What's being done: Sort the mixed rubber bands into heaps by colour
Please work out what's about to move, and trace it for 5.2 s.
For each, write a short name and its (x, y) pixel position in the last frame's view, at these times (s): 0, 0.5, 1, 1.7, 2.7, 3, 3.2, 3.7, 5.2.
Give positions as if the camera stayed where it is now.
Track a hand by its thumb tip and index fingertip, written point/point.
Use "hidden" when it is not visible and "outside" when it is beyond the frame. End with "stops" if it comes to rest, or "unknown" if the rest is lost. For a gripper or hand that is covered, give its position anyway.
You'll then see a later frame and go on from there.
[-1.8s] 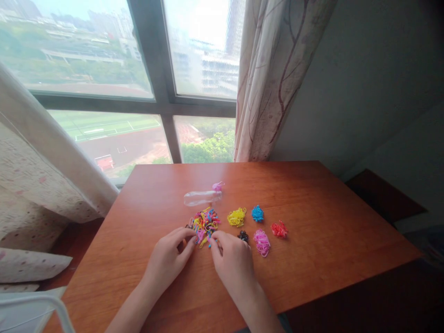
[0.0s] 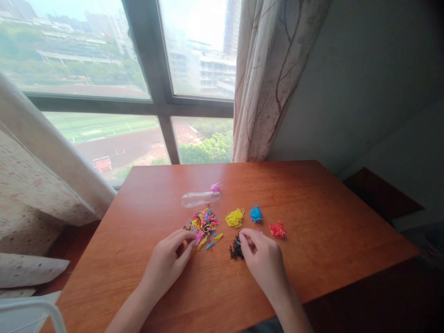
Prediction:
black rubber band: hidden (197, 239) (245, 241) hidden hidden hidden hidden hidden hidden
red rubber band: hidden hidden hidden hidden hidden (209, 243) (216, 242) (285, 232) hidden
left hand: (195, 242)/(198, 243) (197, 243)/(201, 243) (244, 239)/(249, 243) (214, 233)/(217, 232) (193, 241)/(196, 243) (194, 241)/(197, 243) (194, 242)/(198, 243) (194, 242)/(197, 243) (196, 251)/(196, 253)
right hand: (244, 236)/(238, 239) (230, 262)/(223, 268) (230, 275)/(223, 284) (228, 275)/(221, 285) (216, 249)/(213, 251) (215, 246)/(211, 249) (221, 244)/(217, 249) (291, 233)/(289, 235) (214, 268)/(210, 279)

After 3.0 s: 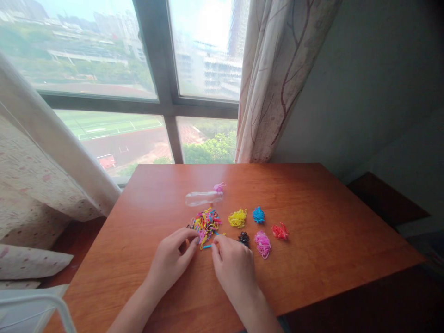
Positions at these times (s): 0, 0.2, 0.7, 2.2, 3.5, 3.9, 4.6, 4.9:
red rubber band: (212, 242) (219, 241) (288, 234) hidden hidden hidden hidden hidden
yellow rubber band: (204, 242) (204, 242) (204, 242) (204, 243) (230, 215) hidden hidden hidden
left hand: (198, 240)/(201, 241) (198, 240)/(201, 242) (198, 240)/(201, 242) (199, 249)/(199, 252) (226, 215)/(227, 217) (198, 234)/(197, 239) (196, 237)/(197, 241) (194, 235)/(197, 237)
right hand: (218, 245)/(214, 248) (224, 244)/(220, 248) (293, 235)/(291, 237) (216, 267)/(213, 278) (215, 270)/(210, 275) (215, 267)/(210, 271) (215, 250)/(211, 240) (216, 248)/(211, 248)

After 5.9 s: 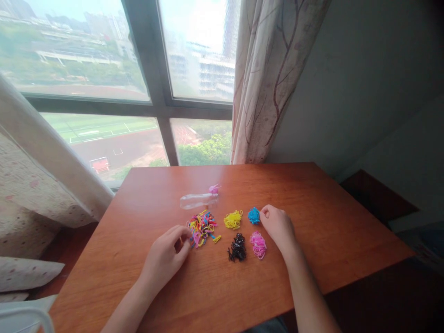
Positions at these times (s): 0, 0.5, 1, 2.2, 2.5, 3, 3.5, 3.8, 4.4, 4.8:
yellow rubber band: hidden hidden (198, 240) (229, 219) (230, 216) hidden hidden hidden hidden hidden
blue rubber band: hidden hidden hidden (205, 249) (205, 249) (205, 249) (205, 249) (202, 252) (263, 211) (257, 212)
left hand: (187, 241)/(191, 242) (190, 241)/(193, 242) (194, 243)/(199, 240) (224, 219)/(227, 223) (225, 215)/(227, 218) (197, 239)/(192, 246) (194, 241)/(192, 249) stops
right hand: (265, 213)/(263, 217) (257, 218)/(255, 223) (211, 274)/(207, 282) (210, 279)/(205, 283) (210, 280)/(206, 284) (213, 272)/(207, 277) (209, 257)/(207, 254) (212, 255)/(208, 259) (271, 212)/(268, 216) (263, 209)/(260, 211)

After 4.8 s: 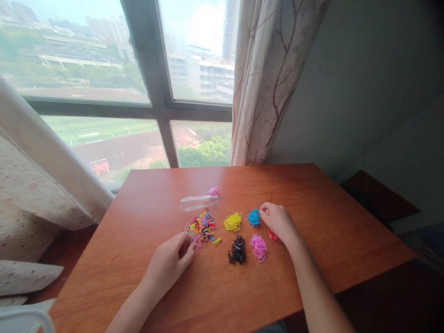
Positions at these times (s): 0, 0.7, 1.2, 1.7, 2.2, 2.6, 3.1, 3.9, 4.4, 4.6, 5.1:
pink rubber band: hidden hidden (198, 242) (202, 253) (211, 259) (214, 265) (271, 258) (261, 250) hidden hidden hidden
left hand: (194, 245)/(192, 253) (189, 242)/(189, 243) (196, 251)/(196, 253) (194, 254)/(195, 258) (203, 262)/(206, 267) (202, 264)/(208, 264) (198, 260)/(206, 263) (196, 256)/(203, 254) (191, 244)/(194, 235) (192, 243)/(195, 239) (193, 245)/(194, 244)
right hand: (263, 211)/(261, 213) (234, 256)/(220, 252) (218, 287)/(207, 287) (219, 280)/(207, 269) (216, 263)/(212, 261) (222, 267)/(217, 277) (276, 258)/(272, 256) (266, 256)/(258, 250) (223, 284)/(211, 281) stops

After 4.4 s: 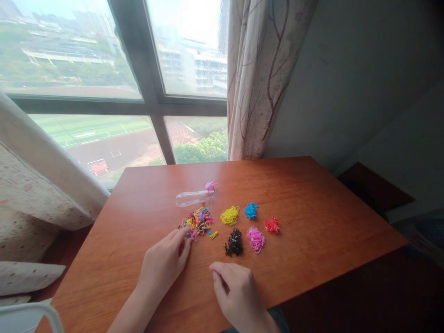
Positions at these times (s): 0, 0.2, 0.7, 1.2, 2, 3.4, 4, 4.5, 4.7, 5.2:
pink rubber band: hidden hidden (193, 235) (192, 235) (193, 239) (263, 237) (262, 239) hidden hidden hidden
left hand: (187, 239)/(191, 230) (188, 238)/(191, 234) (190, 240)/(191, 239) (187, 239)/(190, 237) (187, 241)/(190, 241) (192, 245)/(196, 246) (192, 246)/(196, 246) (193, 246)/(197, 243) (197, 245)/(202, 243) (210, 235)/(209, 243)
right hand: (219, 275)/(208, 273) (220, 274)/(209, 272) (220, 274)/(210, 271) (220, 274)/(209, 271) (200, 245)/(196, 245) (267, 238)/(266, 239) (271, 238)/(266, 239) (229, 261)/(224, 265) (221, 269)/(215, 273) (221, 272)/(217, 277)

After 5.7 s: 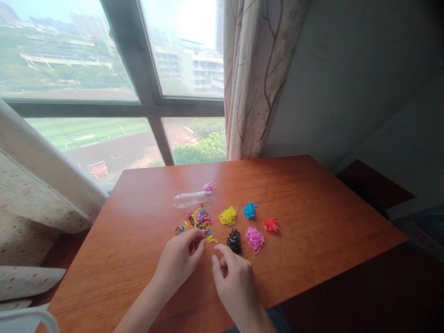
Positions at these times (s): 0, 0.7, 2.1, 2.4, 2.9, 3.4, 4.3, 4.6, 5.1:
yellow rubber band: (208, 237) (227, 213) hidden hidden hidden hidden hidden hidden hidden
yellow rubber band: (214, 240) (214, 240) hidden (210, 240) (229, 214) hidden hidden hidden hidden
blue rubber band: hidden hidden hidden (208, 235) (208, 235) (209, 234) (246, 218) (256, 208) (252, 209)
left hand: (203, 241)/(205, 245) (224, 214)/(225, 216) (187, 248)/(190, 253) (188, 249)/(191, 253) (188, 251)/(191, 253) (187, 250)/(191, 254) (188, 251)/(192, 253) (188, 251)/(191, 253) (185, 249)/(189, 250)
right hand: (219, 258)/(212, 252) (216, 268)/(206, 265) (209, 242)/(207, 245) (219, 241)/(217, 242) (234, 211)/(232, 213) (214, 236)/(214, 234) (252, 219)/(248, 223) (263, 207)/(260, 210) (258, 209)/(255, 211)

